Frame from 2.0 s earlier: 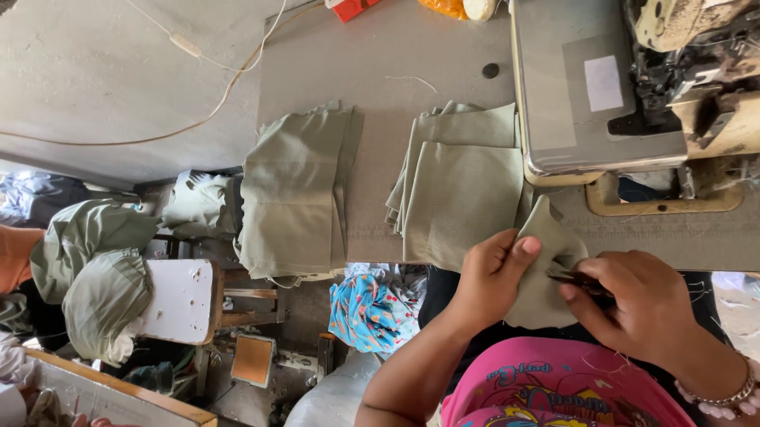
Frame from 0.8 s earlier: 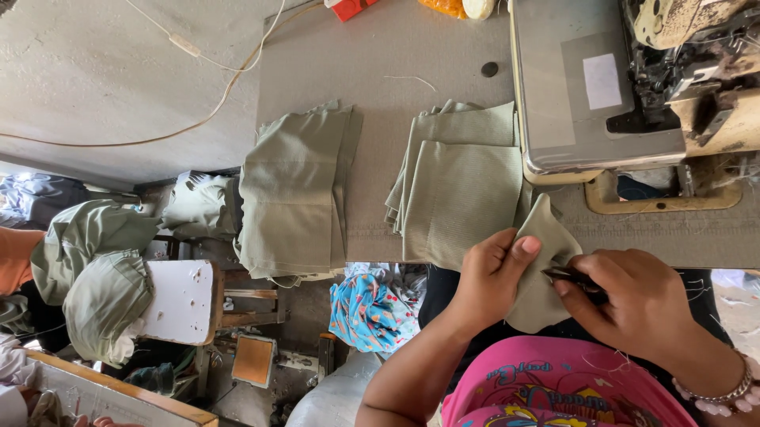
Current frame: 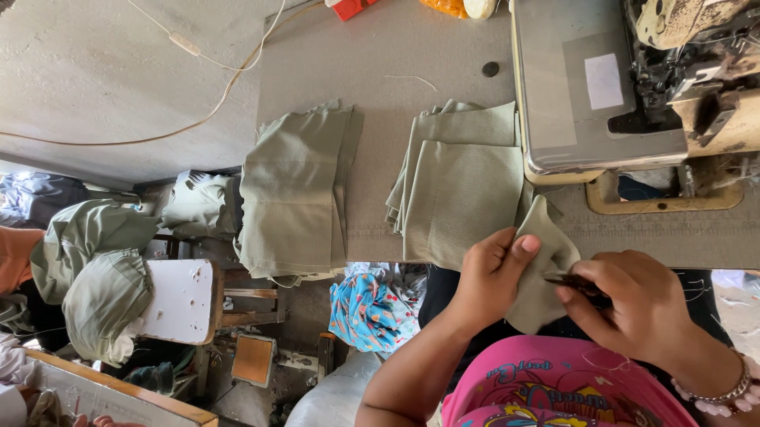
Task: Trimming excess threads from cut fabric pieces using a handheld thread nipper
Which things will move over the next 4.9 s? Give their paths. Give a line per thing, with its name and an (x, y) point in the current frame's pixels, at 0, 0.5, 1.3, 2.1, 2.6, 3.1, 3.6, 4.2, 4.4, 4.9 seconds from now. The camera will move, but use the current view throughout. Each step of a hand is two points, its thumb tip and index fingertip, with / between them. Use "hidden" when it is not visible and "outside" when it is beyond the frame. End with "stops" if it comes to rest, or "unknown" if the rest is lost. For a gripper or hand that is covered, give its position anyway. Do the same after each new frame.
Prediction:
black thread nipper: (579, 285) (573, 282) (575, 284) (574, 284) (583, 295) (573, 286) (587, 300) (572, 288) stops
right hand: (563, 288)/(574, 275) (560, 281)/(573, 274) (560, 285)/(570, 273) (560, 285)/(570, 273) (563, 295)/(571, 283) (559, 286)/(571, 277) (563, 304)/(573, 288) (559, 290)/(568, 280) stops

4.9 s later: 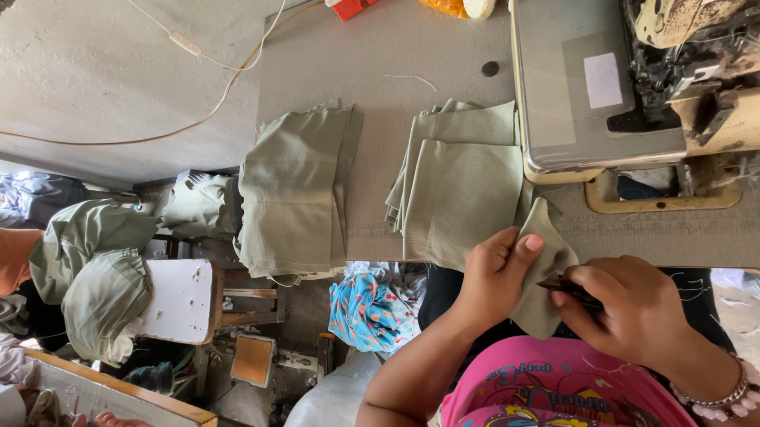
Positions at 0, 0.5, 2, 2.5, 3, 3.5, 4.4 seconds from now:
black thread nipper: (572, 289) (569, 289) (566, 289) (627, 308) (599, 298) (588, 300) (623, 269)
olive green fabric piece: (541, 267) (541, 269) (539, 264) (540, 266) (541, 266) (539, 266) (551, 294)
left hand: (538, 237)/(508, 266) (540, 238)/(512, 267) (534, 235)/(508, 266) (530, 231)/(505, 261) (532, 233)/(504, 262) (532, 232)/(506, 263) (564, 304)/(557, 285)
right hand: (559, 291)/(569, 280) (555, 292)/(566, 279) (553, 290)/(566, 287) (582, 309)/(586, 285) (567, 293)/(564, 306) (562, 296)/(555, 299) (585, 273)/(576, 269)

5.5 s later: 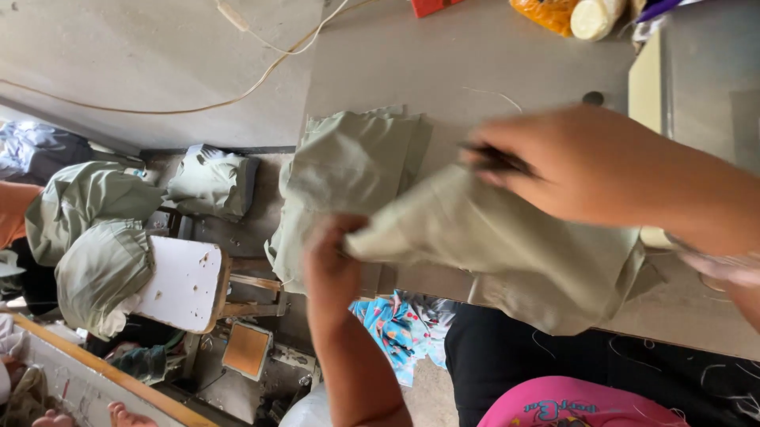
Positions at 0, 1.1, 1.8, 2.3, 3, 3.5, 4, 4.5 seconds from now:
black thread nipper: (499, 159) (605, 292) (589, 290) (561, 284) (617, 258) (599, 274) (594, 273) (657, 300)
olive green fabric piece: (499, 243) (290, 210) stops
olive green fabric piece: hidden (514, 246) (515, 281) (521, 283) (534, 311) (543, 291) (539, 285) (550, 282)
left hand: (355, 250)/(365, 224) (466, 246)/(470, 246) (519, 257)/(483, 279) (516, 258)/(503, 281) (525, 299)/(525, 295) (538, 266)/(539, 274) (531, 264)/(539, 262) (539, 261)/(537, 270)
right hand: (485, 182)/(483, 172) (562, 291)/(557, 252) (567, 303)/(581, 272) (545, 292)/(557, 283) (578, 273)/(582, 271) (577, 282)/(587, 257) (574, 282)/(589, 256) (623, 306)/(627, 296)

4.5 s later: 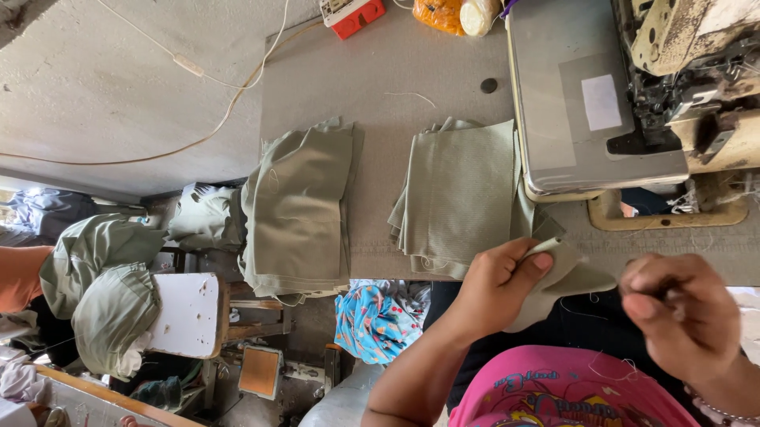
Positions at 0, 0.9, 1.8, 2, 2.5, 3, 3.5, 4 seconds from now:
black thread nipper: (667, 297) (603, 274) (606, 283) (605, 282) (608, 284) (602, 286) stops
left hand: (546, 259)/(545, 268) (550, 263)/(554, 267) (559, 261)/(533, 284) (559, 263)/(530, 285) (557, 259)/(526, 282) (556, 261)/(525, 282) (559, 263)/(531, 283) (556, 259)/(521, 283)
right hand: (632, 303)/(637, 293) (584, 282)/(596, 264) (584, 286)/(599, 272) (584, 285)/(598, 272) (582, 290)/(599, 276) (581, 285)/(593, 274) stops

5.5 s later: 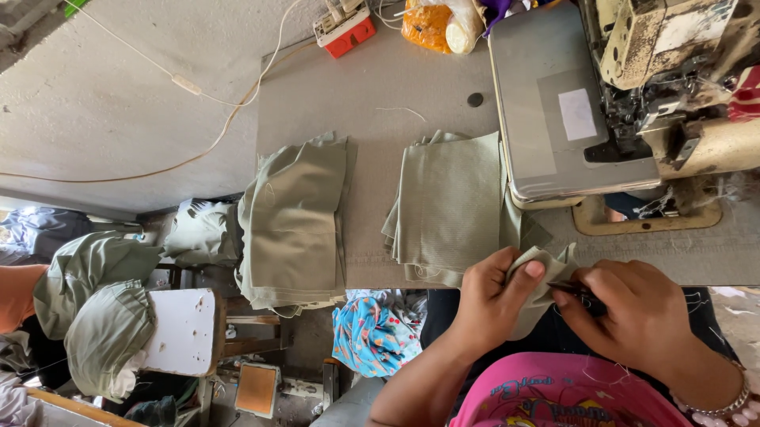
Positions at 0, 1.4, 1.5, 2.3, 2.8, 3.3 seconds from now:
black thread nipper: (579, 293) (601, 311) (629, 306) (581, 293) (595, 307) (583, 297)
olive green fabric piece: (538, 291) (553, 295) (553, 295) (535, 294) (556, 291) (536, 293)
left hand: (538, 265)/(509, 289) (542, 269)/(521, 294) (541, 266)/(517, 292) (533, 268)/(506, 295) (546, 275)/(521, 301) (538, 264)/(516, 292)
right hand: (559, 291)/(576, 283) (574, 315)/(584, 299) (600, 315)/(611, 297) (556, 294)/(578, 286) (567, 310)/(579, 301) (562, 297)/(578, 290)

